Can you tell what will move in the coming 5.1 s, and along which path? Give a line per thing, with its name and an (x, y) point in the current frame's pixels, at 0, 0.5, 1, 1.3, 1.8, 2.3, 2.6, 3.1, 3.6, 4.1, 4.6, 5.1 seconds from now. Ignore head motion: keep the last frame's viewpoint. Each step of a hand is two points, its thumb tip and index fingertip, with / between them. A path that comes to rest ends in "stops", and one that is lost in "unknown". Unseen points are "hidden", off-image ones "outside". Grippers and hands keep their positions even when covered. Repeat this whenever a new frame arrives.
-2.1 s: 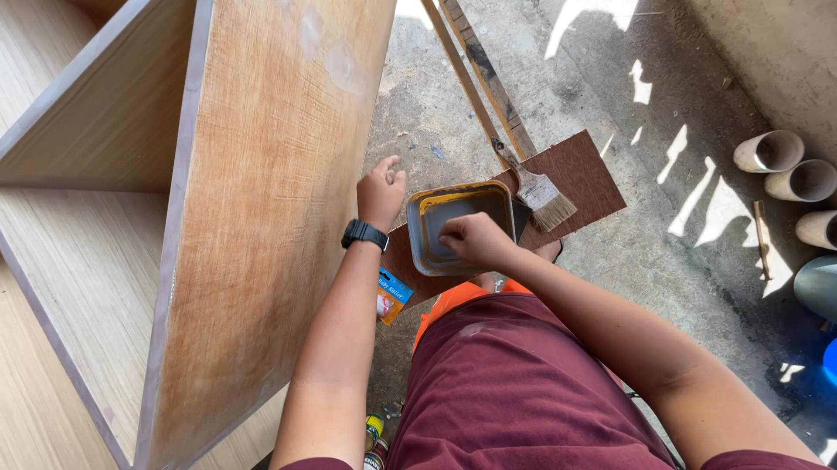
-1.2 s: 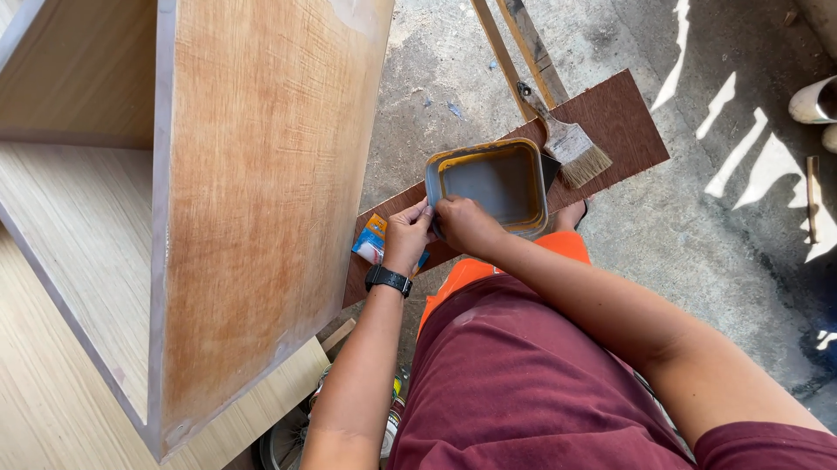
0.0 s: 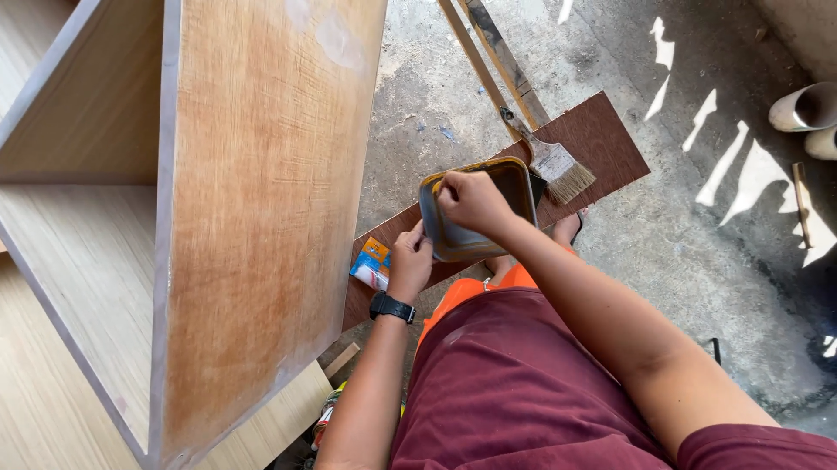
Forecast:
yellow-stained square plastic tub: (479, 209) (473, 211) (479, 215) (481, 218) (485, 223) (485, 223) (482, 222) (485, 220) (485, 221) (486, 219) (484, 219) (493, 222)
left hand: (426, 240)/(423, 217) (422, 234)/(422, 220) (420, 236)/(425, 230) (421, 235)/(427, 232) (423, 234)/(429, 232) (423, 233)/(430, 233) (422, 232)/(429, 232) (424, 234)/(431, 233) (425, 234)/(430, 233) (426, 234)/(431, 232) (428, 236)/(431, 227) (447, 256)/(437, 229)
right hand: (444, 192)/(444, 196) (435, 106)/(432, 88) (439, 249)/(435, 249) (436, 251)/(435, 250) (434, 244)/(436, 243) (434, 248)/(436, 246) (431, 241)/(433, 239) (434, 241)/(430, 240) (436, 238)/(435, 237) (446, 234)/(448, 237) (448, 144)/(461, 87) (442, 243)/(450, 249)

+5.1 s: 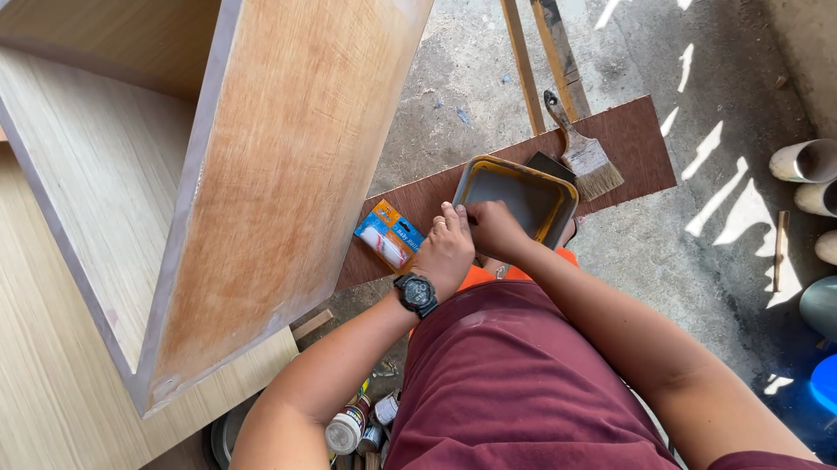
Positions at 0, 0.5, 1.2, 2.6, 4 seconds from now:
left hand: (460, 234)/(457, 205) (458, 231)/(457, 230) (458, 231)/(459, 237) (471, 248)/(448, 238) (459, 230)/(455, 243)

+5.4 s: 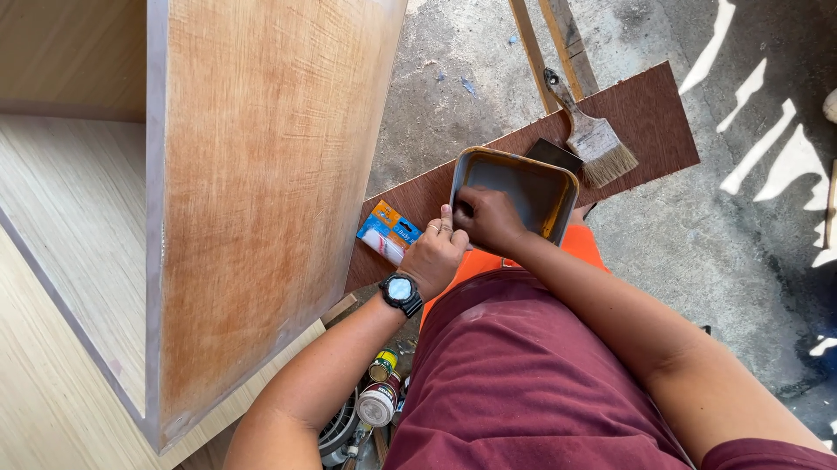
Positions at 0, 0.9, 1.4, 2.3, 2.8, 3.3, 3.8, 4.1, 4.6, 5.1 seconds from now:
yellow-stained square plastic tub: (514, 200) (509, 204) (506, 202) (501, 198) (503, 196) (508, 198) (510, 200) (512, 199) (448, 167) (458, 169)
left hand: (473, 242)/(450, 244) (444, 229)/(438, 207) (443, 227)/(449, 211) (444, 229)/(446, 210) (445, 229)/(447, 209) (446, 227)/(449, 206) (446, 225)/(457, 203) (453, 214)/(454, 202) (417, 209)/(387, 173) (417, 208)/(392, 189)
right hand: (456, 206)/(458, 207) (463, 213)/(464, 211) (450, 215)/(453, 218) (453, 211)/(455, 210) (454, 211)/(456, 211) (459, 205)/(460, 204) (474, 95)/(469, 103) (485, 140)/(480, 148) (568, 167)/(564, 158) (528, 215)/(554, 146)

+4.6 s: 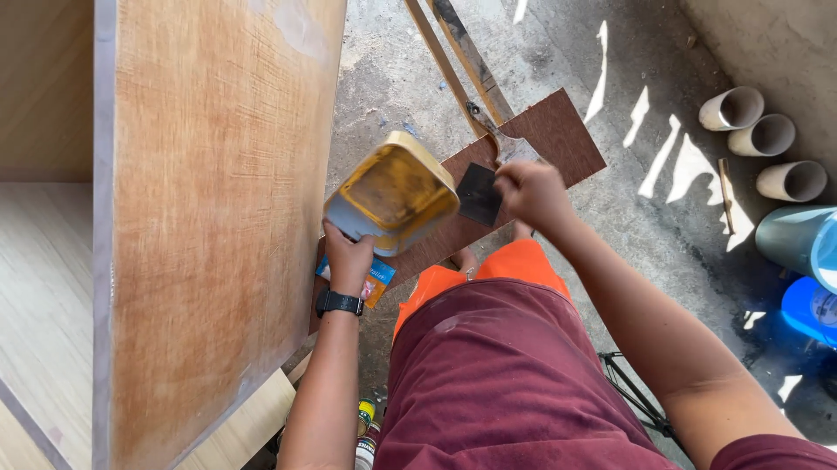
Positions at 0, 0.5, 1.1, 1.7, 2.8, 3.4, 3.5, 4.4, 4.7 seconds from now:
yellow-stained square plastic tub: (394, 195) (404, 196) (412, 177) (433, 226) (446, 263) (449, 254) (451, 253) (458, 246) (457, 245)
black flat scraper: (480, 195) (480, 195) (470, 223) (470, 226) (491, 202) (470, 197) (469, 196) (467, 203) (465, 208)
left hand: (369, 237)/(337, 207) (370, 237)/(344, 222) (401, 217)/(375, 211) (457, 265)/(380, 228) (457, 248)/(394, 228) (462, 239)/(415, 212) (462, 240)/(417, 212) (456, 236)/(411, 211) (453, 234)/(409, 211)
right hand: (498, 181)/(493, 174) (473, 230)/(484, 166) (476, 219)/(480, 202) (473, 221)/(461, 191) (480, 200)/(484, 187) (463, 203)/(476, 168) (464, 202)/(476, 172) (463, 209)/(472, 185) (461, 213)/(470, 189)

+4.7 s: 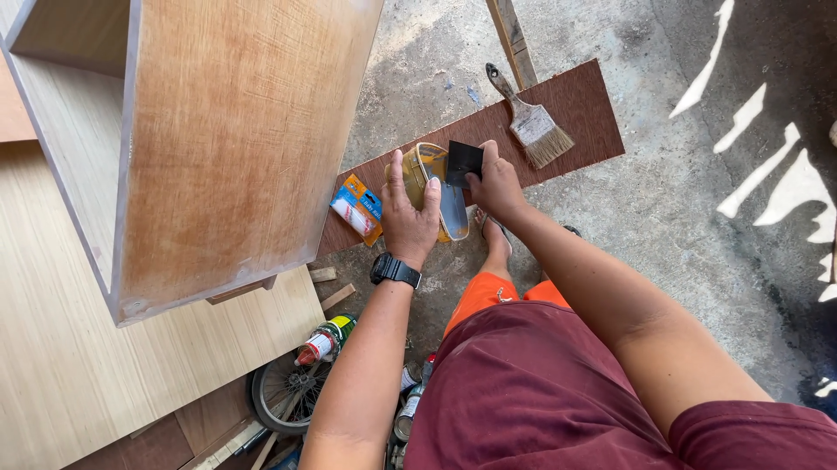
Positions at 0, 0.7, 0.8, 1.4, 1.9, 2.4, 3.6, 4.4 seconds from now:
black flat scraper: (466, 164) (465, 171) (464, 176) (476, 174) (471, 171) (468, 192) (466, 195) (474, 177)
left hand: (432, 180)/(395, 150) (436, 185)/(399, 150) (436, 184)/(400, 150) (437, 189)/(405, 150) (438, 188)/(407, 150) (441, 190)/(408, 151) (439, 188)/(406, 148) (439, 168)/(411, 125)
right hand: (468, 172)/(481, 149) (466, 168)/(474, 148) (463, 169)/(471, 155) (473, 163)/(476, 154) (462, 161)/(463, 149) (456, 184)/(457, 170) (454, 189)/(456, 172) (466, 163)/(465, 148)

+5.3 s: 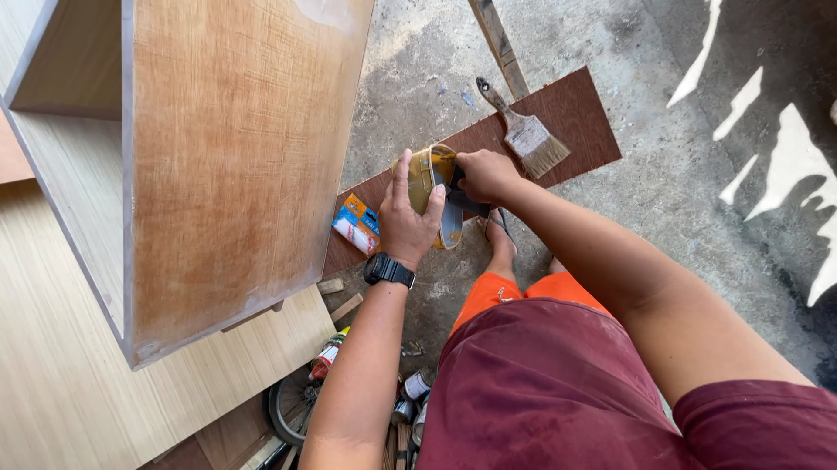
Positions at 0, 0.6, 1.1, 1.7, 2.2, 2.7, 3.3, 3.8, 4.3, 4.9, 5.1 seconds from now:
yellow-stained square plastic tub: (434, 197) (438, 198) (436, 195) (435, 191) (435, 190) (434, 192) (399, 183) (393, 174) (417, 180) (414, 177) (375, 114)
black flat scraper: (468, 193) (471, 186) (475, 175) (468, 189) (460, 194) (462, 199) (475, 133) (472, 162) (461, 179) (457, 186) (478, 147)
left hand: (440, 188)/(407, 148) (441, 190)/(408, 149) (436, 184)/(404, 146) (433, 181)/(400, 145) (436, 181)/(403, 144) (433, 180)/(401, 143) (387, 176)/(349, 143) (388, 169)/(349, 128) (424, 171)/(394, 127) (419, 169)/(389, 125) (404, 145)/(346, 86)
right hand: (458, 184)/(460, 169) (459, 179)/(456, 163) (468, 166)/(475, 154) (467, 173)/(481, 168) (455, 179)/(469, 175) (454, 187)/(463, 176) (474, 126)/(482, 118) (471, 152)/(473, 143) (453, 170)/(460, 162) (451, 176)/(452, 167) (482, 134)/(488, 133)

